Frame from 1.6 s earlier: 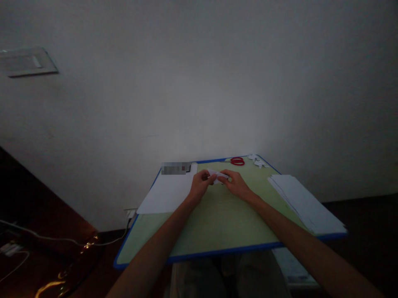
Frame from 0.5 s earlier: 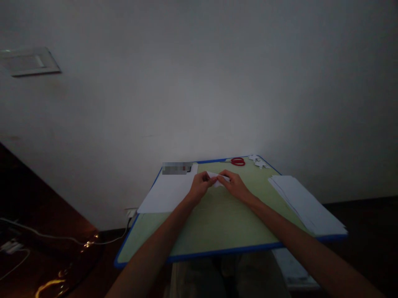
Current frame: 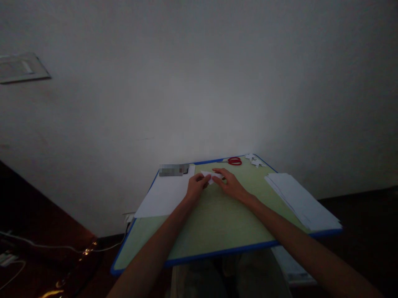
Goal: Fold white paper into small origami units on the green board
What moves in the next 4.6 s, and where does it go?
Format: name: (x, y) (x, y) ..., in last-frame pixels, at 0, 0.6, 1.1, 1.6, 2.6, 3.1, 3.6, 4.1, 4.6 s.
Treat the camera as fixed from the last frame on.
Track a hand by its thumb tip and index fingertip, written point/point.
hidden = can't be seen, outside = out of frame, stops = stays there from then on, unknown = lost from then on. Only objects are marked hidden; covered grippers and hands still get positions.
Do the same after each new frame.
left hand: (212, 175)/(206, 182) (213, 174)/(212, 177) (215, 178)/(213, 177) (209, 175)/(205, 174) (210, 176)/(204, 173) (212, 176)/(208, 175) (213, 178)/(207, 177) (213, 176)/(211, 177) (212, 175)/(208, 174)
right hand: (213, 178)/(211, 172) (215, 174)/(213, 175) (219, 170)/(219, 170) (217, 179)/(215, 169) (218, 189)/(208, 179) (214, 185)/(211, 184) (214, 186)/(210, 187) (214, 182)/(214, 181) (217, 179)/(216, 176)

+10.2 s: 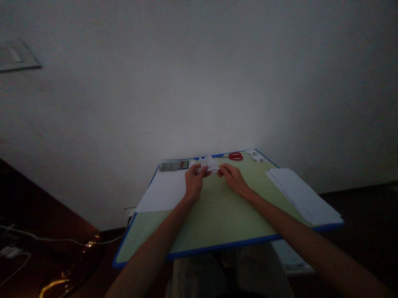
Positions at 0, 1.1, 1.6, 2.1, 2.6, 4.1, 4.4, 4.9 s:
left hand: (209, 165)/(204, 166) (213, 167)/(212, 167) (215, 169)/(212, 166) (215, 170)/(213, 169) (215, 170)/(213, 170) (214, 168)/(213, 173) (215, 168)/(214, 174) (213, 168)/(211, 173)
right hand: (220, 167)/(218, 173) (215, 170)/(217, 170) (216, 169)/(218, 170) (216, 169)/(218, 171) (216, 170)/(218, 173) (216, 169)/(215, 171) (216, 169)/(217, 173) (216, 168)/(219, 162)

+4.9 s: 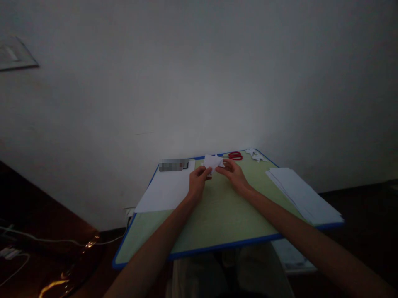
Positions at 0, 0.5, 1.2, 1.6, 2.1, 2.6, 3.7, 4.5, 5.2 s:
left hand: (213, 168)/(211, 172) (216, 169)/(212, 173) (216, 169)/(215, 170) (216, 170)/(215, 170) (216, 170)/(214, 174) (215, 168)/(215, 169) (211, 166)/(212, 171) (208, 165)/(206, 166) (207, 163)/(205, 165)
right hand: (216, 168)/(219, 162) (217, 167)/(219, 168) (217, 167)/(218, 171) (216, 169)/(218, 172) (215, 171)/(218, 173) (220, 164)/(217, 172) (221, 166)/(221, 164) stops

